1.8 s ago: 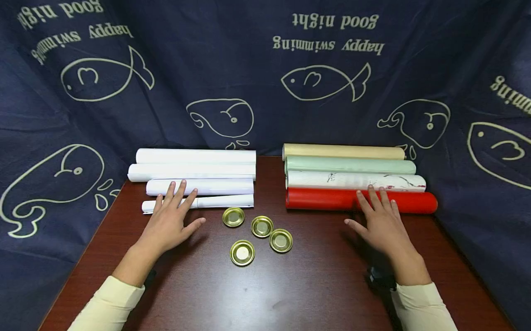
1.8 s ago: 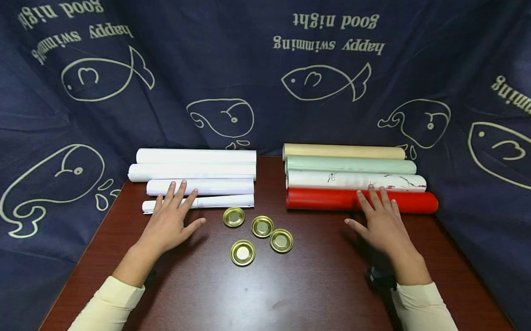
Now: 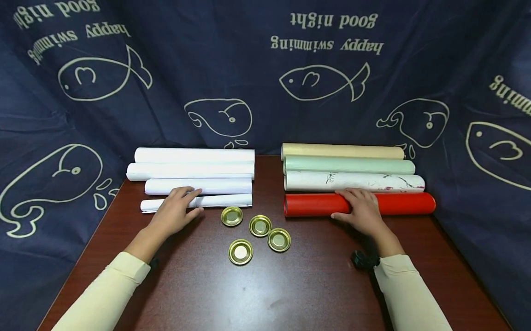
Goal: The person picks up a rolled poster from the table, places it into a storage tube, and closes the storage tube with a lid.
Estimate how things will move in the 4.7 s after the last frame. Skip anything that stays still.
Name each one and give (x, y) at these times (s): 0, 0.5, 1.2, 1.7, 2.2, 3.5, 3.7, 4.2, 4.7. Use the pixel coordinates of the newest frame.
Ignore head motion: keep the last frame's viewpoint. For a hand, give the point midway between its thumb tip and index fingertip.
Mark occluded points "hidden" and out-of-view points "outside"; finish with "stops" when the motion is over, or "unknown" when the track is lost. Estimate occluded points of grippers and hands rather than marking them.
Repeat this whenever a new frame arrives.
red storage tube: (359, 204) (360, 205) (359, 205) (360, 205) (360, 211) (357, 216) (357, 215) (355, 217) (351, 220)
thin white rolled poster: (197, 202) (197, 202) (196, 202) (196, 202) (195, 204) (195, 210) (197, 211) (201, 216) (208, 218)
left hand: (205, 200) (207, 201) (204, 202) (203, 203) (203, 203) (197, 211) (200, 212) (206, 216) (216, 218)
right hand: (340, 204) (340, 205) (340, 205) (341, 207) (342, 211) (340, 218) (341, 217) (339, 220) (336, 223)

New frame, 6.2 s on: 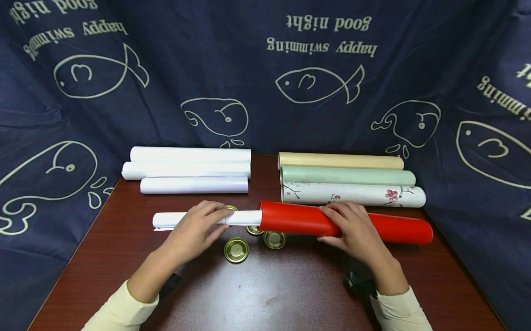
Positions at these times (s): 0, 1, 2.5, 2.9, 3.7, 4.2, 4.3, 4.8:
red storage tube: (346, 223) (343, 226) (341, 229) (340, 231) stops
thin white rolled poster: (219, 219) (231, 220) (250, 223) (241, 227) (237, 226) (235, 226) (236, 226) (243, 231)
left hand: (235, 220) (249, 223) (225, 225) (238, 228) (221, 227) (214, 226) (218, 227) (243, 234)
right hand: (324, 223) (321, 227) (319, 230) (317, 231) stops

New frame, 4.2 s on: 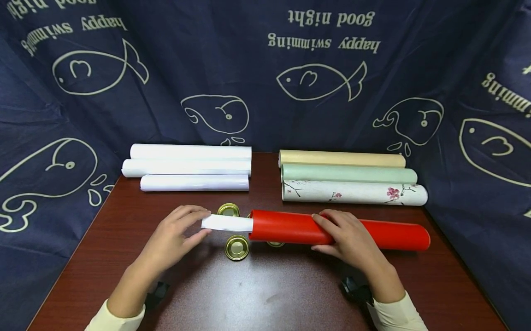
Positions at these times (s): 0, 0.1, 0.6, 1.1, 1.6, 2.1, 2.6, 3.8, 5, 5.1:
red storage tube: (341, 231) (340, 231) (338, 231) (335, 231) (339, 231) (352, 228) (358, 225) (357, 224) (342, 230) (341, 230)
gold metal lid: (275, 244) (275, 244) (275, 244) (275, 244) (275, 244) (275, 244) (277, 235) (266, 245) (252, 218) (252, 220)
left hand: (214, 225) (218, 225) (243, 232) (250, 235) (247, 227) (266, 239) (285, 245) (276, 251) (260, 221) (260, 222)

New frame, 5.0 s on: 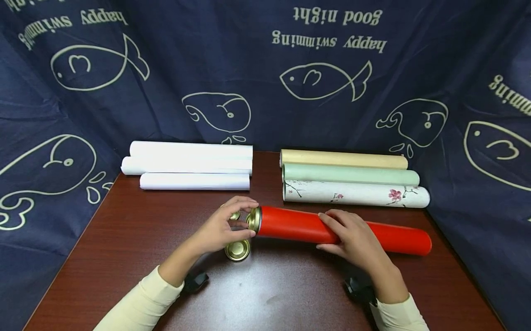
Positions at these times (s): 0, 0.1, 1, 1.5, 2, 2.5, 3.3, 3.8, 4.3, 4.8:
red storage tube: (344, 232) (343, 231) (344, 236) (362, 226) (367, 217) (365, 212) stops
gold metal lid: (255, 220) (254, 221) (258, 227) (276, 222) (286, 213) (287, 210) (285, 206) stops
right hand: (322, 231) (322, 231) (321, 236) (331, 224) (340, 216) (340, 214) (345, 189) (338, 189) (333, 187) (332, 187)

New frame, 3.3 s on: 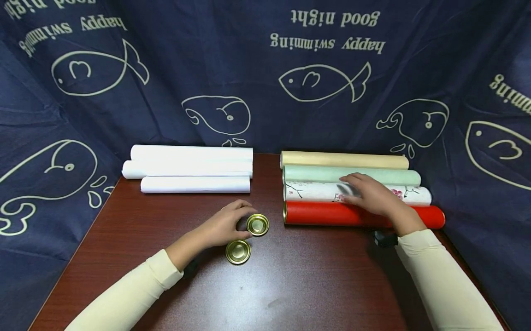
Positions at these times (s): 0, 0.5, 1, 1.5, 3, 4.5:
white floral storage tube: (357, 194) (357, 194) (356, 190) (355, 191) (377, 200) (341, 219)
right hand: (346, 190) (339, 191) (334, 189) (333, 188) (346, 196) (327, 219)

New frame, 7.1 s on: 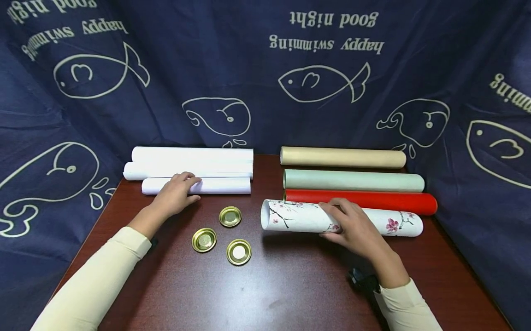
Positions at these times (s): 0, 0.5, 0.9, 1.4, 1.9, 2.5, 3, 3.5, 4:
pale lavender-white rolled poster: (197, 186) (196, 186) (196, 188) (196, 190) (201, 191) (202, 201) (204, 206) (207, 211) (207, 213)
left hand: (204, 190) (205, 185) (206, 189) (206, 188) (207, 191) (207, 204) (210, 209) (220, 213) (227, 215)

